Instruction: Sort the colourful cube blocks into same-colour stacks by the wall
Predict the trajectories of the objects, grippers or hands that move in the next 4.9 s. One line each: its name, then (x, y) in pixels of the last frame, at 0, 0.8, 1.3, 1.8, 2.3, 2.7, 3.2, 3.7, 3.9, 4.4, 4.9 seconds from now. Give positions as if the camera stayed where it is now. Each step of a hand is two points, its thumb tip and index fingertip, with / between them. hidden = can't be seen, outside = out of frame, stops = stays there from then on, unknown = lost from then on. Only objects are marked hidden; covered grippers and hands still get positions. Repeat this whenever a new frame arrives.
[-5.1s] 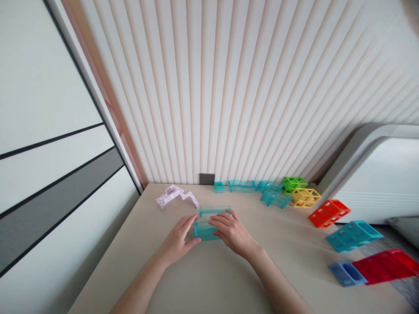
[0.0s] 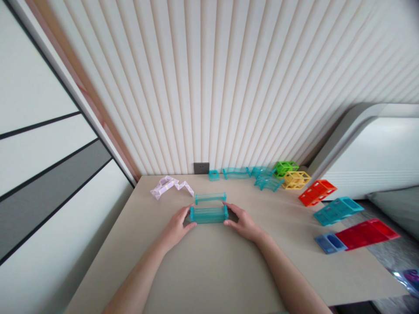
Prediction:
translucent teal straight track piece: (211, 198) (211, 198) (211, 198) (221, 192) (221, 197) (211, 209) stops
left hand: (193, 222)/(194, 206) (195, 221)/(195, 208) (196, 219)/(196, 210) (196, 219)/(196, 209) (188, 218)/(182, 199) (192, 222)/(190, 205) (190, 214)/(189, 203) (192, 216)/(192, 204) (192, 217)/(192, 205) stops
right hand: (223, 222)/(221, 203) (224, 220)/(222, 205) (232, 199)/(228, 192) (233, 193)/(230, 188) (238, 196)/(233, 189) (229, 203)/(224, 195) (226, 211)/(224, 194) (225, 213)/(224, 197) (225, 217)/(224, 198) (225, 219)/(223, 201) (224, 220)/(222, 200)

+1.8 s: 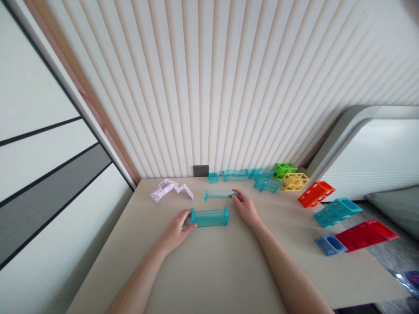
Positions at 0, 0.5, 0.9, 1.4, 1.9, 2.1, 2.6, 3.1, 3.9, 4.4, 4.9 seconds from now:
translucent teal straight track piece: (221, 194) (221, 200) (211, 212) stops
left hand: (196, 223)/(195, 212) (188, 221)/(182, 202) (191, 225)/(190, 208) (189, 217)/(188, 206) (191, 220)/(192, 207) (191, 220)/(192, 208) (192, 221)/(192, 208) (194, 222)/(192, 207) (195, 226)/(194, 214) stops
right hand: (233, 196)/(230, 190) (238, 199)/(232, 192) (228, 206)/(223, 198) (225, 214)/(223, 197) (225, 216)/(224, 200) (225, 220)/(223, 201) (225, 222)/(223, 204) (223, 223)/(222, 203) (224, 227)/(221, 209) (225, 223)/(223, 209) (226, 221)/(224, 209)

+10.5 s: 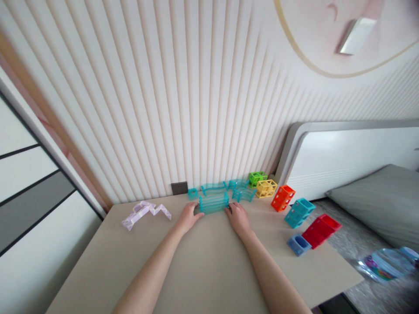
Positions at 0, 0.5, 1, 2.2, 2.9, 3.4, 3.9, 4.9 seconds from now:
translucent teal straight track piece: (214, 200) (216, 190) stops
lilac and white snake puzzle: (144, 210) (144, 210) (144, 210) (147, 208) (164, 221) (168, 229) (179, 228) (178, 239)
left hand: (202, 213)/(200, 206) (205, 206)/(204, 199) (206, 205)/(204, 200) (143, 216)/(146, 205) (154, 234)/(154, 223) (164, 242)/(169, 229) (167, 235)/(176, 224) (173, 241)/(177, 245)
right hand: (227, 208)/(226, 210) (228, 202)/(229, 205) (229, 202)/(229, 205) (228, 219)/(225, 219) (320, 260)/(320, 250) (249, 257)/(247, 242) (192, 231)/(188, 223) (209, 221)/(206, 217)

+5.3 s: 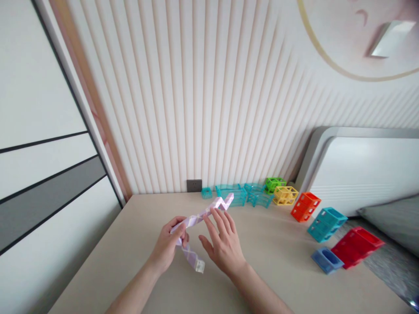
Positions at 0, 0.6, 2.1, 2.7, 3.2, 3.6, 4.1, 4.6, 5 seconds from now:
lilac and white snake puzzle: (189, 222) (200, 238) (194, 242) (189, 242) (193, 254) (195, 255) (193, 230) (209, 220) (178, 221)
left hand: (186, 223)/(188, 224) (194, 235)/(200, 229) (194, 236)/(203, 245) (184, 238)/(204, 246) (198, 234)/(214, 238) (200, 235)/(212, 244) (213, 207)/(217, 213) (211, 223)/(211, 217) (199, 226)/(204, 221)
right hand: (205, 231)/(205, 215) (202, 239)/(205, 232) (208, 235)/(198, 228) (238, 214)/(241, 196) (222, 218)/(213, 216) (220, 219)/(213, 217) (229, 213)/(221, 201) (221, 223)/(217, 217) (215, 224)/(217, 245)

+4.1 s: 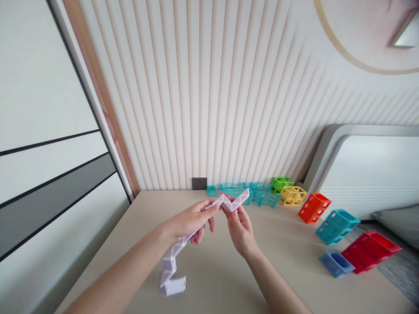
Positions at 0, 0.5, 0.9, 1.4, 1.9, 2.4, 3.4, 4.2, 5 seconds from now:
lilac and white snake puzzle: (198, 227) (214, 217) (184, 217) (179, 216) (182, 217) (179, 214) (196, 223) (217, 221) (226, 222)
left hand: (219, 205)/(222, 210) (216, 221)/(216, 215) (204, 223)/(209, 218) (200, 220)/(207, 214) (203, 223)/(213, 219) (198, 219)/(211, 218) (212, 229)/(219, 220) (189, 217)/(194, 212) (208, 237)/(208, 229)
right hand: (234, 211)/(226, 199) (226, 221)/(222, 215) (220, 221)/(222, 243) (228, 214)/(222, 224) (223, 227)/(219, 217) (222, 224)/(222, 238) (217, 224)/(211, 231) (254, 206)/(245, 209) (214, 229)/(216, 222)

